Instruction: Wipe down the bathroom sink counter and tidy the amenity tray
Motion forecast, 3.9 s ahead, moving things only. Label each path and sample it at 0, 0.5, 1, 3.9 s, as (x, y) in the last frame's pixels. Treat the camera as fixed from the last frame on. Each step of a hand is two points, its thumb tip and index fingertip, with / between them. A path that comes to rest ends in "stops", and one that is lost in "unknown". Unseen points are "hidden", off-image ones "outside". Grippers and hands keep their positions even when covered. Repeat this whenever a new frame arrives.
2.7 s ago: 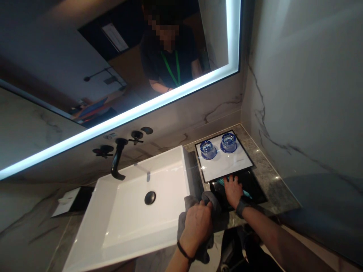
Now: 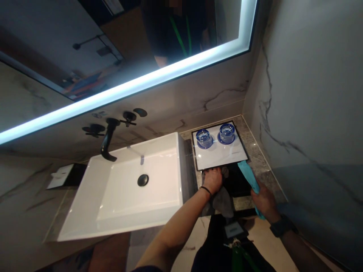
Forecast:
gray cleaning towel: (221, 198) (226, 188) (226, 198) (165, 210)
bunch of turquoise amenity packets: (250, 180) (251, 179) (252, 179) (267, 193)
left hand: (219, 174)/(219, 169) (245, 189)/(243, 183) (220, 180)/(217, 176) (163, 193)/(167, 181)
right hand: (254, 189)/(253, 178) (254, 188)/(252, 180) (254, 188)/(252, 181) (256, 193)/(253, 191)

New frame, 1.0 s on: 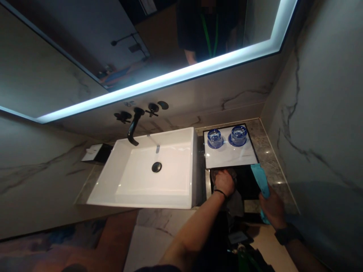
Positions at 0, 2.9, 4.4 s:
gray cleaning towel: (231, 198) (173, 196) (161, 194)
bunch of turquoise amenity packets: (261, 184) (276, 200) (271, 205)
left hand: (228, 179)/(225, 175) (174, 180)/(178, 171) (231, 178)/(234, 171)
right hand: (262, 193)/(261, 186) (265, 197)/(262, 195) (259, 197)/(258, 187)

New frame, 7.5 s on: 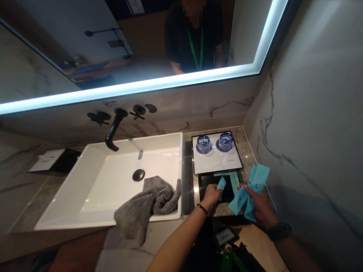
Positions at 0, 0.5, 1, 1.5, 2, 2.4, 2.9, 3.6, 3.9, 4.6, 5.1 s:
bunch of turquoise amenity packets: (252, 192) (251, 187) (249, 190) (254, 191) (250, 190) (252, 191) (243, 194) (206, 203) (201, 192) (197, 184) (201, 183)
slim turquoise amenity packet: (238, 201) (238, 200) (218, 187) (217, 185) (216, 183) (216, 183) (216, 183) (216, 183) hidden hidden hidden
left hand: (221, 190)/(222, 192) (236, 201)/(235, 201) (209, 188)/(212, 187) (216, 190)/(215, 186) (227, 189)/(223, 191) (225, 189)/(220, 191) (224, 200)/(222, 205) (213, 205)/(213, 211) (212, 196)/(211, 197) (200, 199)/(204, 187) (209, 204)/(211, 199)
right hand: (243, 185)/(244, 181) (239, 184)/(239, 180) (238, 187)/(238, 183) (240, 190)/(240, 186) (239, 191)/(239, 187) (239, 192)/(240, 189) (234, 194)/(232, 192) (211, 200)/(211, 200) (213, 187)/(213, 188) (212, 188)/(212, 182) (217, 196)/(215, 188)

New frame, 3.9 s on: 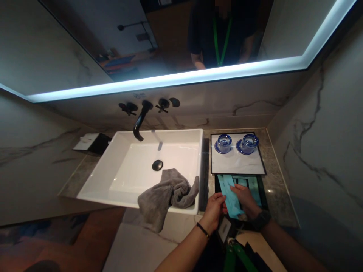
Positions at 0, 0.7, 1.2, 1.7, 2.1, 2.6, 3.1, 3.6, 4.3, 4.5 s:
gray cleaning towel: (166, 196) (166, 196) (166, 196) (166, 196) (166, 196) (166, 196) (166, 196) (163, 191) (201, 178) (201, 176)
bunch of turquoise amenity packets: (230, 195) (223, 190) (226, 188) (225, 187) (225, 184) (233, 189) stops
black amenity drawer: (240, 193) (240, 193) (240, 193) (240, 193) (240, 193) (239, 184) (244, 191) stops
left hand: (228, 196)/(226, 197) (214, 197)/(219, 185) (223, 203)/(225, 199) (225, 208)/(225, 208) (224, 205)/(225, 205) (224, 189)/(226, 189) (222, 179)/(224, 169) (185, 191)/(187, 196) (242, 178)/(244, 174) (241, 174)/(245, 165)
right hand: (230, 187)/(229, 188) (227, 187)/(226, 181) (231, 196)/(229, 188) (233, 199)/(225, 193) (229, 195)/(226, 195) (261, 168)/(261, 167) (269, 177)/(265, 182) (260, 151)/(264, 140) (255, 152)/(256, 141) (254, 153)/(256, 142)

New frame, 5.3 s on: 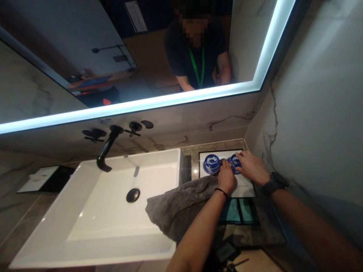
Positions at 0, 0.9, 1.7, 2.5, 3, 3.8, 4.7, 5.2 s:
gray cleaning towel: (180, 208) (181, 210) (179, 172) (182, 179) (181, 177) hidden (189, 166) (190, 164)
left hand: (229, 173)/(227, 162) (203, 177)/(205, 176) (204, 140)/(210, 143) (221, 166)/(225, 167) (217, 159)/(219, 160) unknown

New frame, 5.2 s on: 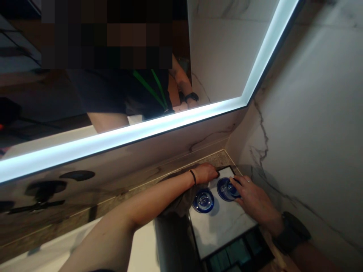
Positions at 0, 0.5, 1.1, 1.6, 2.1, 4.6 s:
gray cleaning towel: (176, 206) (174, 199) (172, 218) (172, 244) outside (270, 248)
left hand: (214, 176)/(213, 178) (189, 191)/(188, 194) (201, 254)/(199, 254) outside outside (246, 175)/(246, 167)
right hand: (239, 197)/(230, 179) (238, 196)/(231, 178) (238, 194)/(231, 178) (237, 192)/(230, 177) (232, 188)/(225, 176) (264, 226)/(249, 216)

